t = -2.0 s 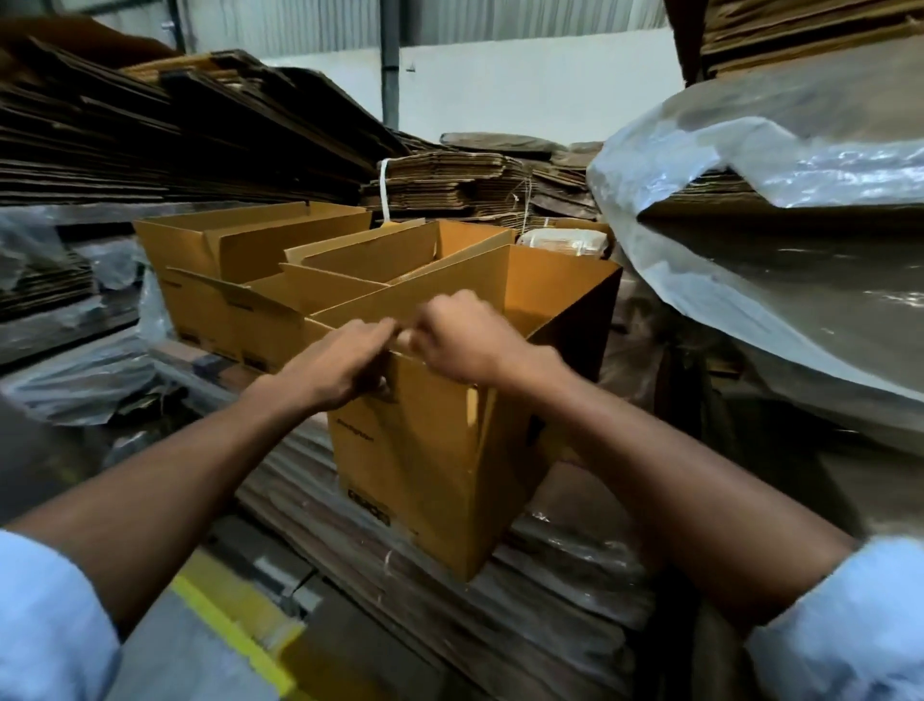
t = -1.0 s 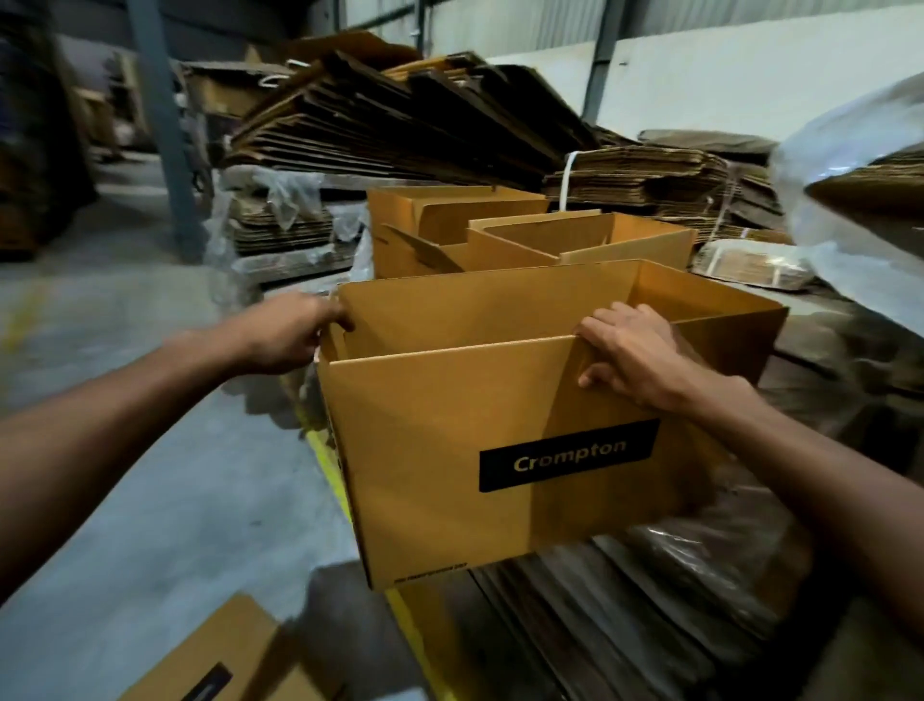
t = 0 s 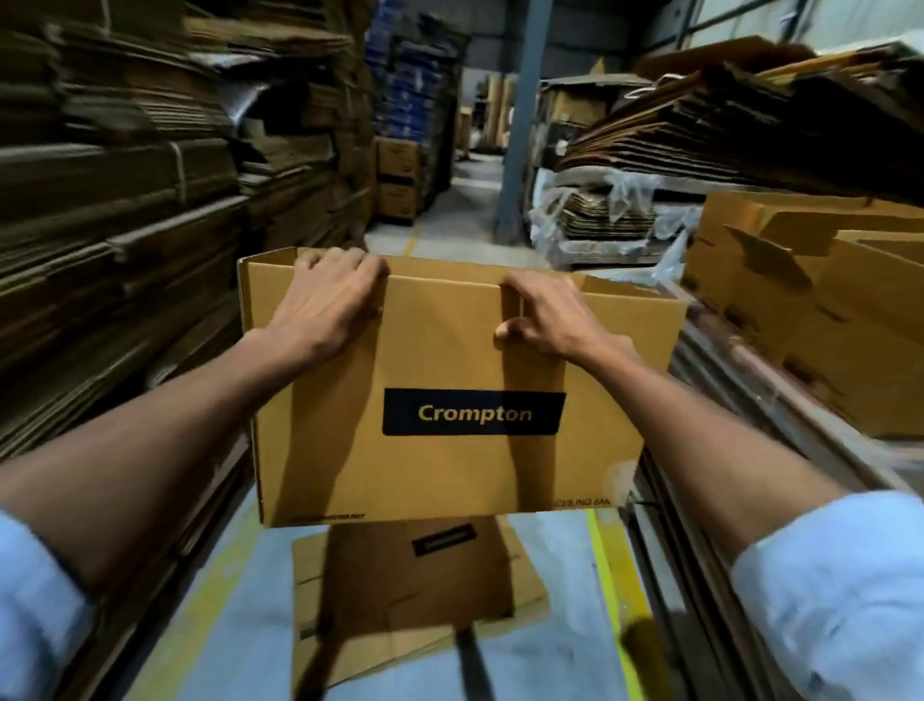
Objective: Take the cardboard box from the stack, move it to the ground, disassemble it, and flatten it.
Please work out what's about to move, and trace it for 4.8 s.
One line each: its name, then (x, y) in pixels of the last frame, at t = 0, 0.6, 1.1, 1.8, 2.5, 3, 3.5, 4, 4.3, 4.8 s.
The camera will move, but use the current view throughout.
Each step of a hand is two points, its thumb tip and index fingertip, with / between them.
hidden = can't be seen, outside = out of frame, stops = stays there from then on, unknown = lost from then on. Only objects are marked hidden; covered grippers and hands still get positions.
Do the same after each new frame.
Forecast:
brown Crompton cardboard box: (459, 390) (401, 398) (407, 489) (411, 575) (403, 551) (401, 542) (400, 550) (408, 563) (420, 563) (418, 562)
left hand: (374, 309)/(378, 260) (347, 411)/(344, 336) (383, 522)/(368, 478) (379, 629)/(357, 594) (348, 618)/(321, 614) (345, 607)/(317, 604) (345, 611)/(313, 601) (350, 586)/(310, 573) (352, 572)/(322, 560) (354, 571)/(323, 564)
right hand: (494, 330)/(498, 286) (419, 345)/(413, 315) (413, 458)/(405, 435) (410, 539)/(405, 514) (454, 566)/(449, 536) (470, 554)/(487, 538) (471, 561)/(482, 545) (472, 531)/(478, 516) (476, 515)/(480, 505) (416, 573)/(414, 552)

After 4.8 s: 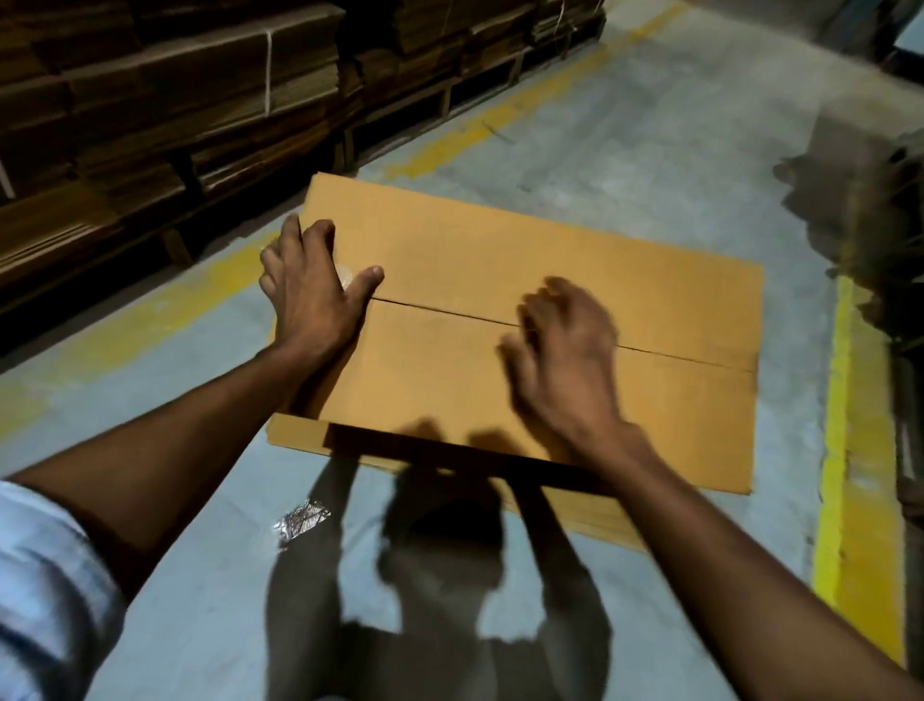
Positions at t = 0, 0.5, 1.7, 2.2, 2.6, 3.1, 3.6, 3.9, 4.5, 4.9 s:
brown Crompton cardboard box: (520, 330) (529, 341) (527, 345) (517, 353) (514, 340) (510, 324) stops
left hand: (380, 270)/(325, 224) (334, 293)/(306, 289) (332, 286)/(302, 290) (243, 297)/(251, 314) unknown
right hand: (504, 345)/(521, 306) (442, 379)/(463, 323) (443, 385)/(461, 331) (439, 392)/(459, 336) unknown

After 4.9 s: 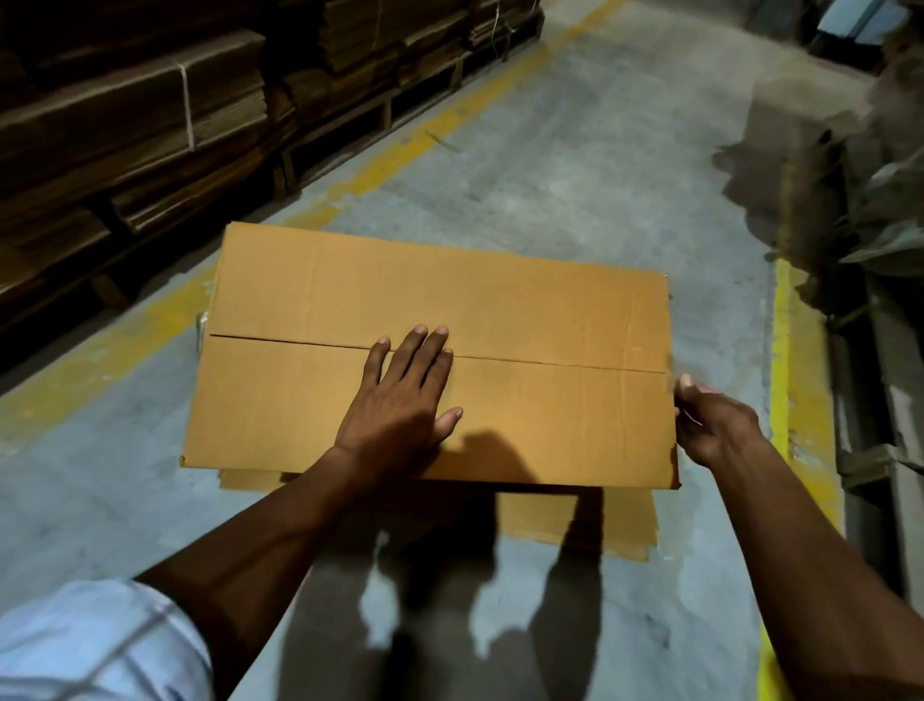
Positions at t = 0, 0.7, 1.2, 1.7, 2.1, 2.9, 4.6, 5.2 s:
brown Crompton cardboard box: (436, 357) (449, 364) (457, 359) (451, 341) (449, 341) (443, 339) (469, 399) (483, 398)
left hand: (450, 408)/(434, 349) (449, 413)/(435, 358) (469, 446)/(443, 351) (454, 422)/(462, 369) (484, 469)/(464, 436) (325, 388)/(318, 357) (257, 441)/(294, 400) (287, 430)/(309, 386)
right hand: (682, 381)/(680, 388) (662, 417)/(644, 417) (515, 358)/(521, 388) (527, 370)/(515, 343) (530, 329)/(545, 265) (575, 358)/(597, 271) (637, 447)/(641, 444) (614, 457)/(612, 455)

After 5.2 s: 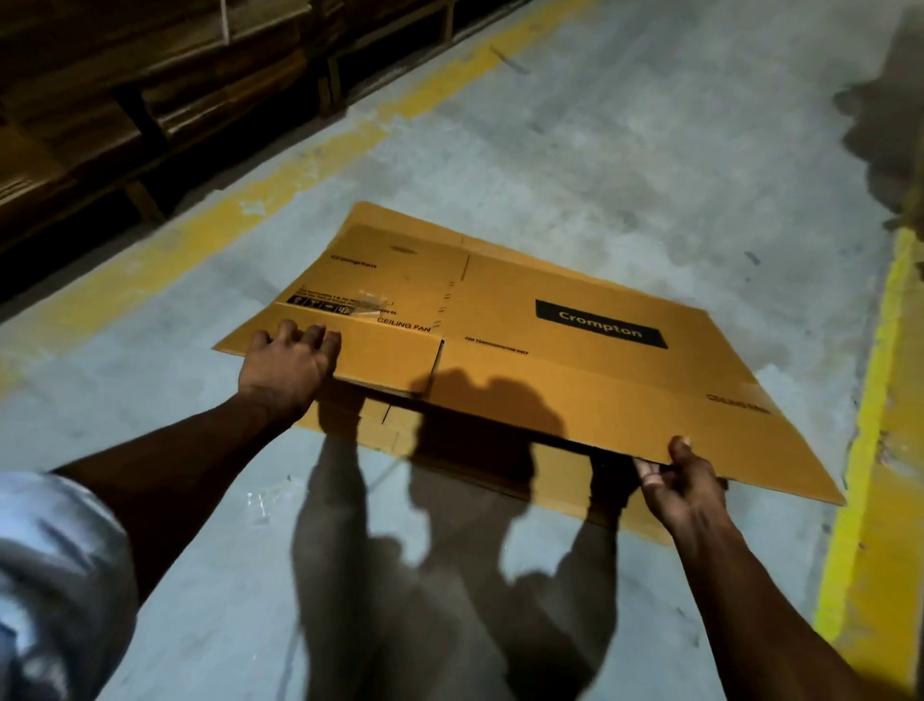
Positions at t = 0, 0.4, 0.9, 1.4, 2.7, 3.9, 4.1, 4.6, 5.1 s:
brown Crompton cardboard box: (527, 354) (517, 349) (500, 332) stops
left hand: (307, 365)/(333, 320) (319, 388)/(329, 343) (421, 335)/(394, 270) unknown
right hand: (671, 439)/(668, 436) (641, 457)/(640, 457) (594, 384)/(614, 380) unknown

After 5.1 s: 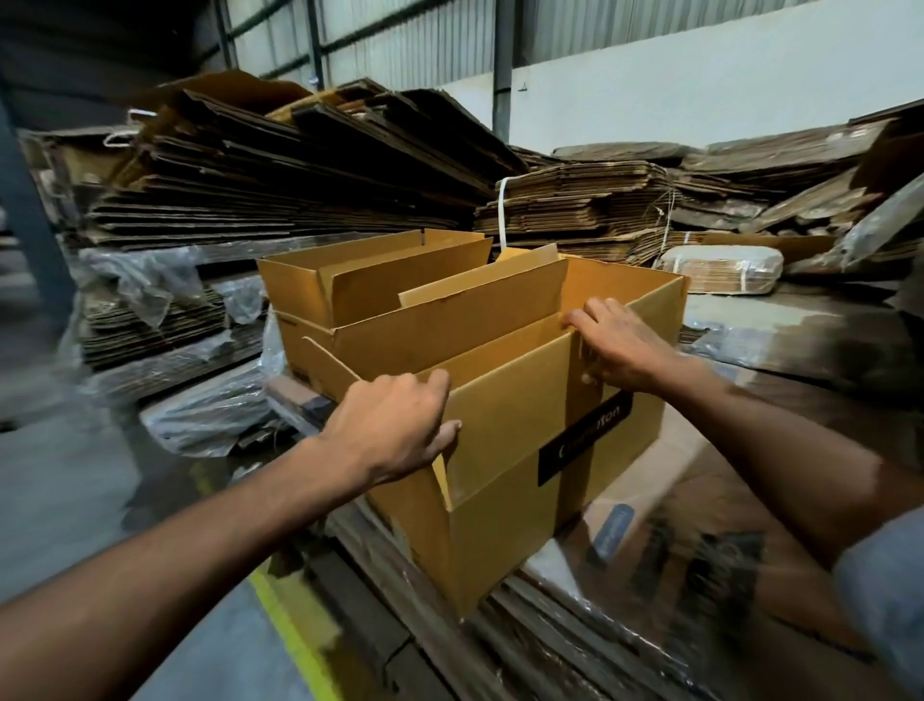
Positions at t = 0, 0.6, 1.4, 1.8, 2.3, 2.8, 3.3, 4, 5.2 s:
brown Crompton cardboard box: (498, 419) (454, 529) hidden hidden hidden hidden hidden outside outside
left hand: (465, 416)/(437, 388) (394, 419)/(370, 368) unknown
right hand: (581, 376)/(564, 321) (495, 417)/(488, 347) outside outside unknown

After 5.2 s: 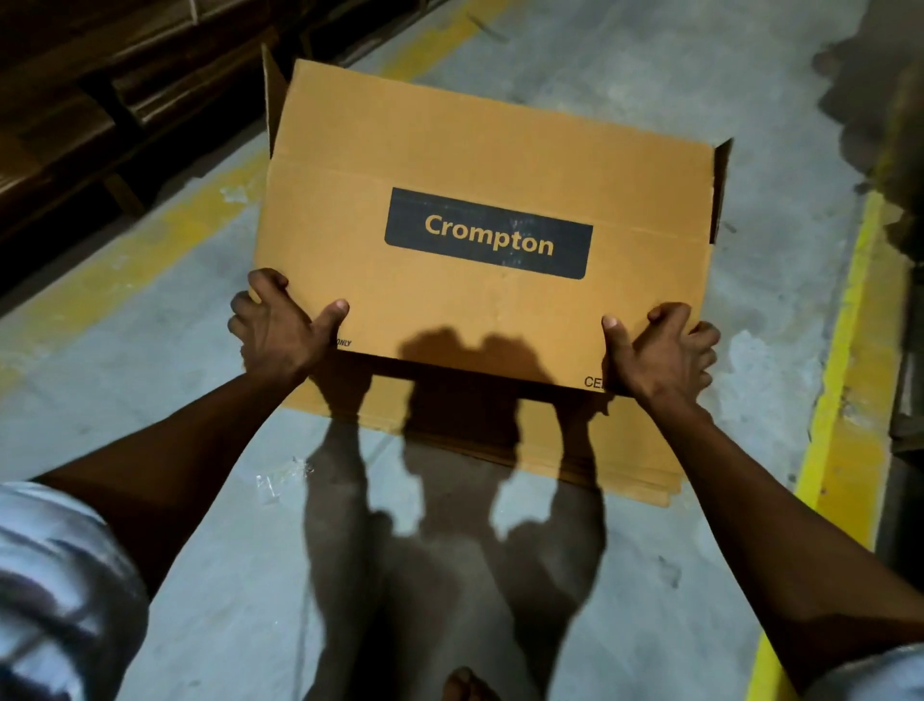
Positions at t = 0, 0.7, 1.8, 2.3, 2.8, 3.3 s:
brown Crompton cardboard box: (488, 231) (490, 239) (532, 300) (521, 291) (522, 290) (523, 283)
left hand: (343, 303)/(283, 286) (334, 293)/(296, 278) (379, 222)/(314, 161) (410, 323)/(401, 263) (369, 318)/(354, 274) (331, 259)/(333, 249)
right hand: (611, 323)/(656, 320) (629, 321)/(661, 326) (576, 310)/(612, 264) (512, 321)/(552, 261) (512, 316)/(551, 256) (494, 357)/(480, 279)

